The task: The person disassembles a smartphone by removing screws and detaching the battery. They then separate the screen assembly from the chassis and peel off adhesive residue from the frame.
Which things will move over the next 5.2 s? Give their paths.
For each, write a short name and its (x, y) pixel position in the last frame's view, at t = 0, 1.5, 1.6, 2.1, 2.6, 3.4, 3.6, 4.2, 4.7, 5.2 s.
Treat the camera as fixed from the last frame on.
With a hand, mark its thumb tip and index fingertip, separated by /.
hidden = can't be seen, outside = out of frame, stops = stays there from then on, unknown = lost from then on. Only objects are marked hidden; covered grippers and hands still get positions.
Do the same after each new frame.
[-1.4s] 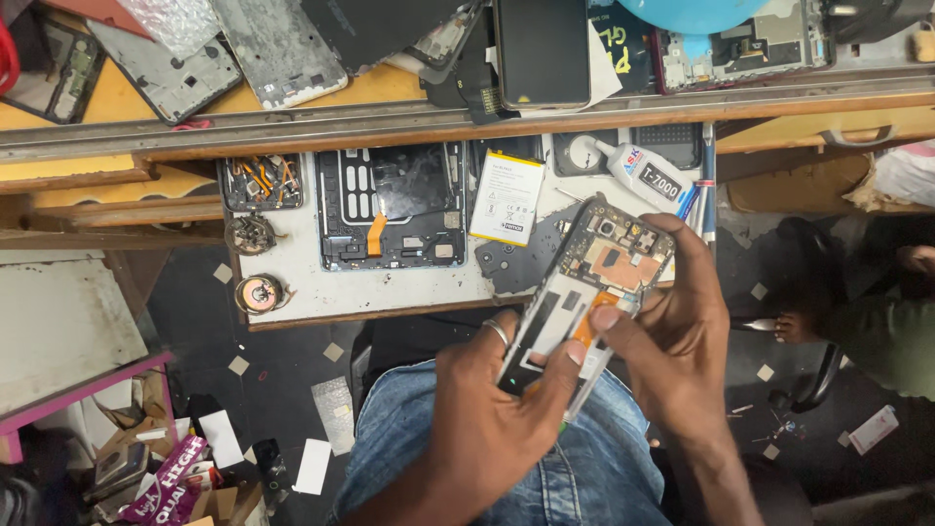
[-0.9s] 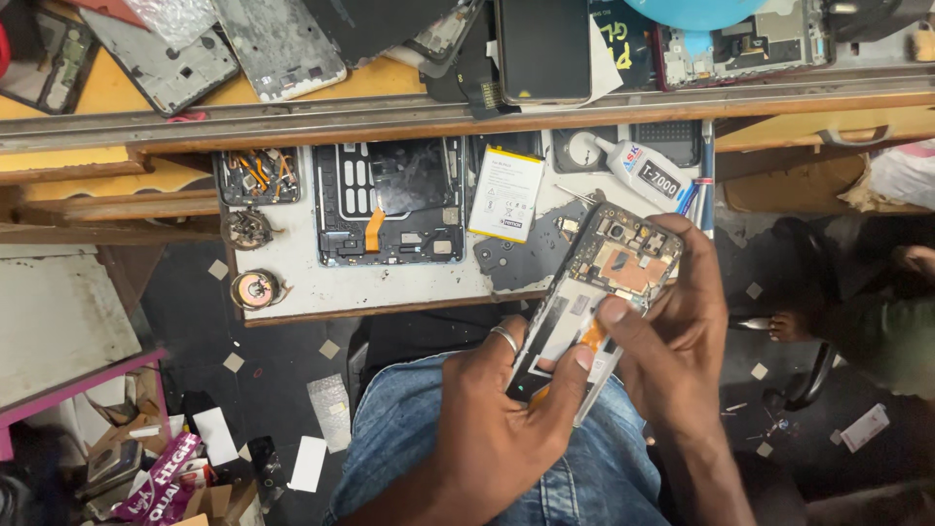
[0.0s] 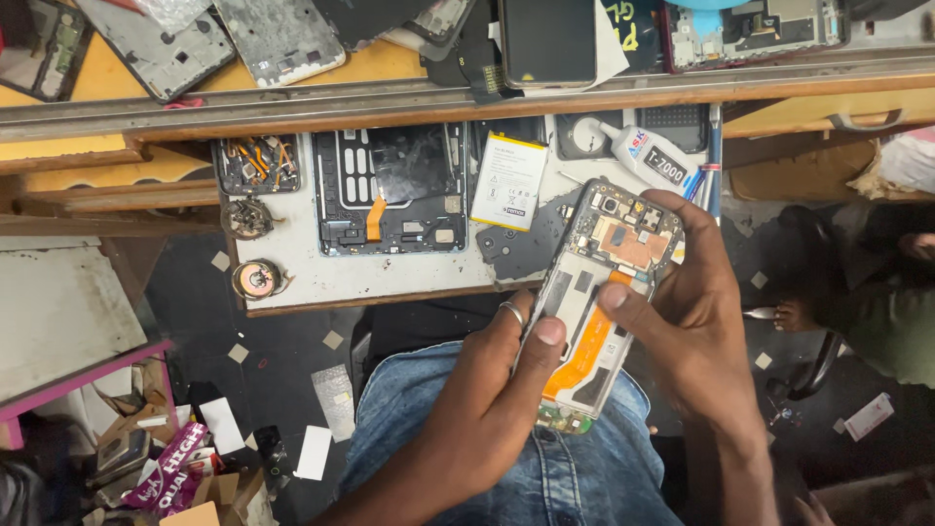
opened smartphone chassis with orange flex cable: (599, 304) (585, 334) (580, 334) (566, 351) (559, 367) (550, 363) (555, 354) (561, 332) (565, 334) (561, 352)
left hand: (560, 330)/(573, 309) (592, 356)/(594, 300) (588, 356)/(591, 300) (585, 315)/(563, 298) (590, 300)/(580, 288) (563, 310)/(561, 289) (566, 306)/(566, 283) (565, 326)/(563, 308) (571, 345)/(562, 333) (563, 325)/(560, 306)
right hand: (605, 286)/(644, 199) (615, 290)/(631, 227) (615, 294)/(628, 231) (604, 313)/(606, 245) (582, 366)/(612, 245) (566, 340)/(581, 254) (569, 339)/(583, 251) (579, 340)/(584, 283) (575, 353)/(585, 299) (580, 352)/(587, 299)

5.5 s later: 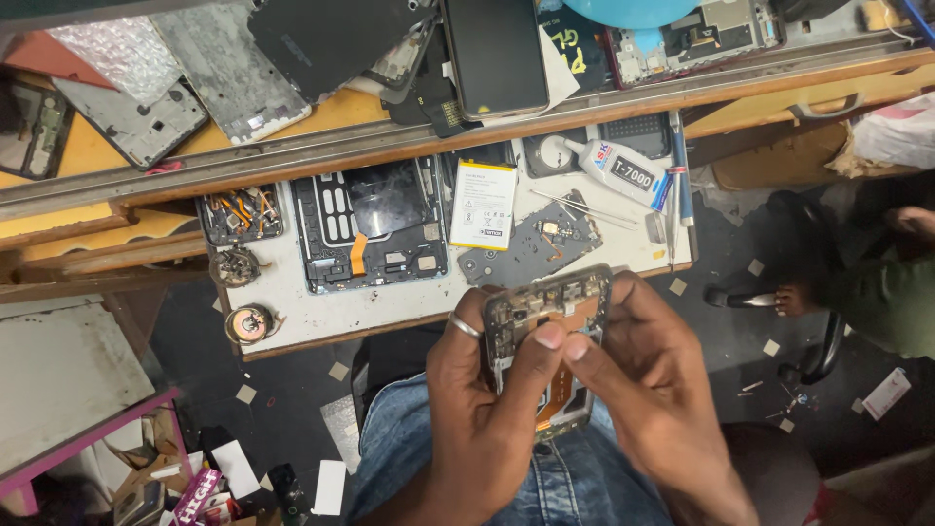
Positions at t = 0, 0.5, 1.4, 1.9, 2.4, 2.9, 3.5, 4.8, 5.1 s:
opened smartphone chassis with orange flex cable: (546, 355) (543, 355) (467, 327) (490, 338) (502, 336) (492, 346) (487, 344) (472, 359) (466, 357)
left hand: (547, 329)/(547, 313) (538, 308)/(534, 284) (470, 309)/(458, 261) (507, 306)/(495, 268) (505, 286)/(497, 260) (495, 296)/(478, 270) (477, 269)/(491, 263) (420, 275)/(495, 226) (396, 279)/(462, 233)
right hand: (567, 341)/(563, 300) (555, 332)/(549, 287) (518, 327)/(517, 261) (515, 359)/(514, 323) (606, 298)/(595, 293) (669, 231)/(684, 211) (681, 243)/(696, 229) (538, 410)/(531, 409) (511, 402)/(517, 400)

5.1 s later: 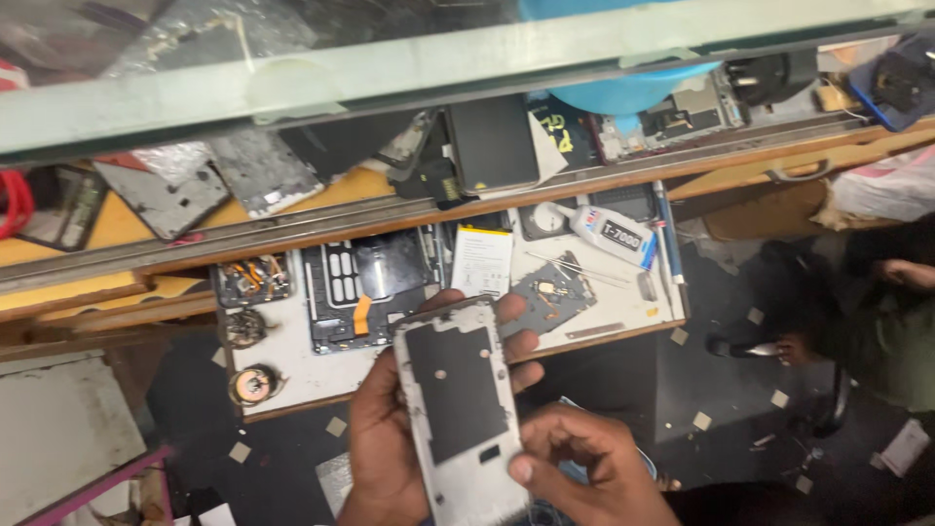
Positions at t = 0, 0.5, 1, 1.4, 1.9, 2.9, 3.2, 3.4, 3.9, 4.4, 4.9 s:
opened smartphone chassis with orange flex cable: (465, 416) (451, 416) (496, 427) (548, 415) (537, 443) (564, 445) (563, 447) (562, 448) (588, 424) (587, 446) (572, 445)
small flat metal scraper blade: (646, 288) (646, 288) (641, 288) (657, 302) (659, 334) (565, 403) (565, 402) (563, 401) (541, 421) (615, 462) (576, 394)
left hand: (397, 341)/(460, 296) (362, 329)/(461, 303) (497, 373)/(508, 336) (612, 455)/(538, 382) (470, 339)/(580, 341) (482, 352)/(549, 379) (485, 359)/(555, 384) (483, 357)/(554, 382) (524, 336)/(602, 330) (479, 360)/(549, 377) (484, 369)/(563, 376)
right hand: (511, 463)/(517, 460) (551, 391)/(545, 384) (640, 290)/(658, 296) (656, 313)/(663, 319) (682, 357)/(674, 330) (589, 395)/(602, 379) (588, 396)/(602, 376) (587, 398)/(602, 378) (574, 419)/(588, 396) (645, 414)/(637, 385) (597, 395)/(613, 379)

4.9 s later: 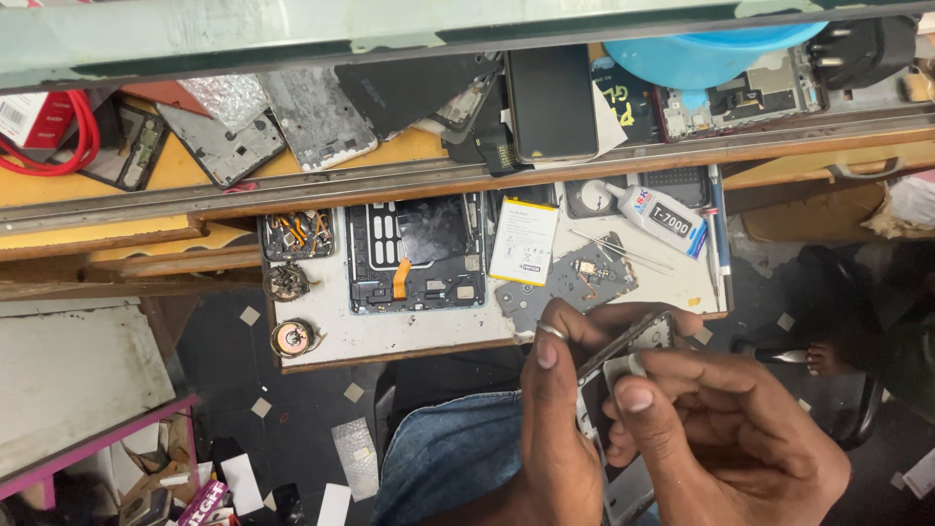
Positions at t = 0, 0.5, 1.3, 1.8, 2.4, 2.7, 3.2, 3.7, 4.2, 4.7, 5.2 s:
opened smartphone chassis with orange flex cable: (617, 421) (639, 368) (648, 356) (653, 355) (609, 466) (616, 479) (614, 485) (623, 494) (626, 490) (615, 497) (616, 499)
small flat metal scraper blade: (624, 371) (604, 382) (612, 385) (618, 387) (602, 399) (597, 409) (611, 399) (594, 414) (594, 406) (594, 399) (601, 403)
left hand: (533, 336)/(609, 353) (575, 326)/(617, 326) (601, 360)/(639, 343) (587, 333)/(662, 321) (580, 346)/(632, 388) (581, 357)/(618, 398) (579, 362)/(624, 403) (582, 363)/(623, 401) (581, 366)/(611, 403) (569, 353)/(623, 393) (578, 359)/(621, 399)
right hand: (639, 377)/(655, 362) (630, 375)/(642, 360) (639, 374)/(648, 369) (649, 381)/(658, 379) (625, 400)/(625, 390) (619, 403)/(612, 378) (630, 391)/(638, 367) (622, 418)/(613, 385) (612, 423)/(608, 388) (618, 411)/(620, 381) (620, 414)/(617, 386)

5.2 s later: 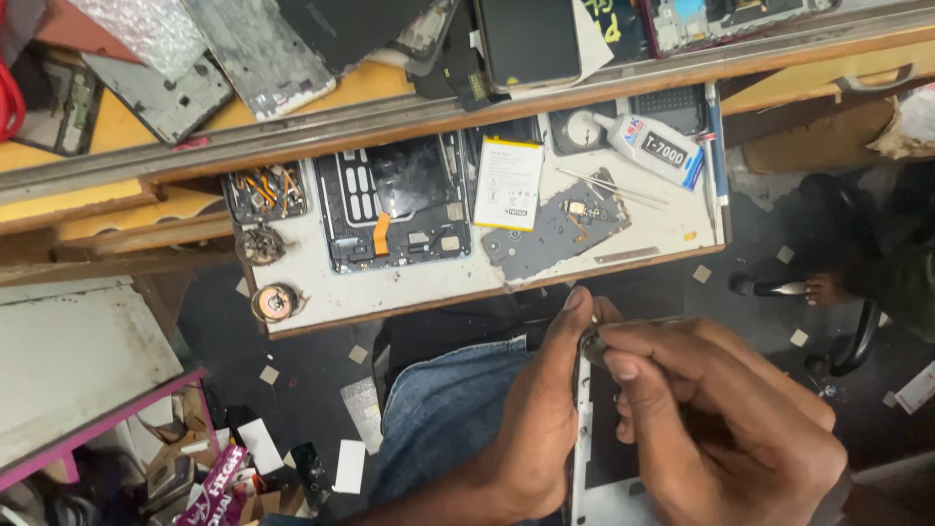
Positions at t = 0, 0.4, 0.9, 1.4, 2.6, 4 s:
left hand: (570, 302)/(616, 340) (568, 306)/(613, 347) (554, 307)/(610, 325) (545, 306)/(601, 328) (555, 309)/(638, 315) (552, 328)/(625, 348)
right hand: (615, 355)/(611, 326) (609, 357)/(607, 322) (601, 378)/(595, 353) (596, 376)/(589, 351) (616, 348)/(616, 317) (619, 379)/(609, 345)

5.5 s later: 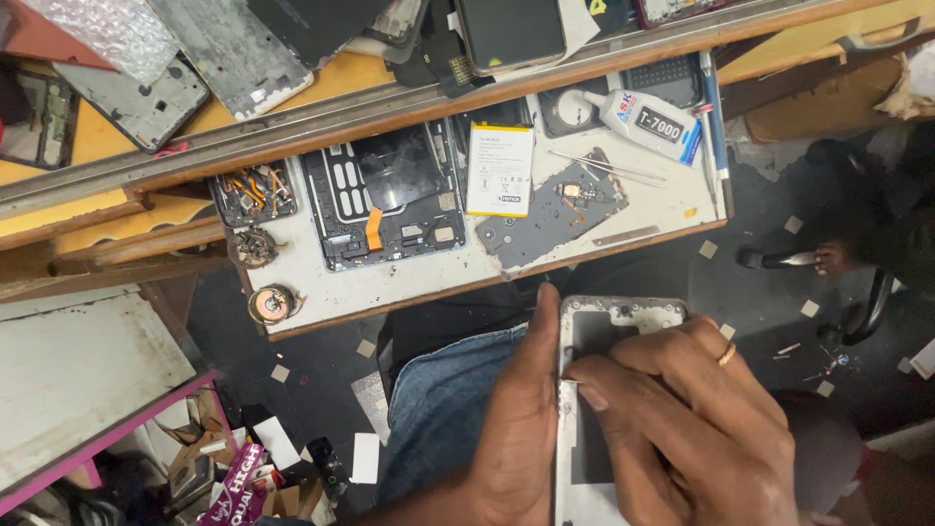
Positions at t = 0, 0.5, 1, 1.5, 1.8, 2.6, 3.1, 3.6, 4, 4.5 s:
small flat metal scraper blade: hidden hidden hidden hidden (613, 408) (588, 403) (592, 403) (590, 402) (594, 421) (590, 406)
left hand: (538, 308)/(622, 309) (529, 299)/(660, 313) (533, 294)/(666, 311) (513, 286)/(652, 297) (519, 285)/(662, 296) (537, 290)/(694, 334) (533, 291)/(678, 315) (545, 282)/(696, 331) (550, 288)/(695, 331) (549, 294)/(678, 308)
right hand: (604, 410)/(591, 379) (592, 439)/(575, 402) (592, 449)/(581, 412) (577, 480)/(573, 456) (604, 423)/(614, 378) (605, 415)/(613, 371) (608, 409)/(616, 368) (612, 414)/(619, 373) (605, 415)/(610, 375) (612, 413)/(618, 375)

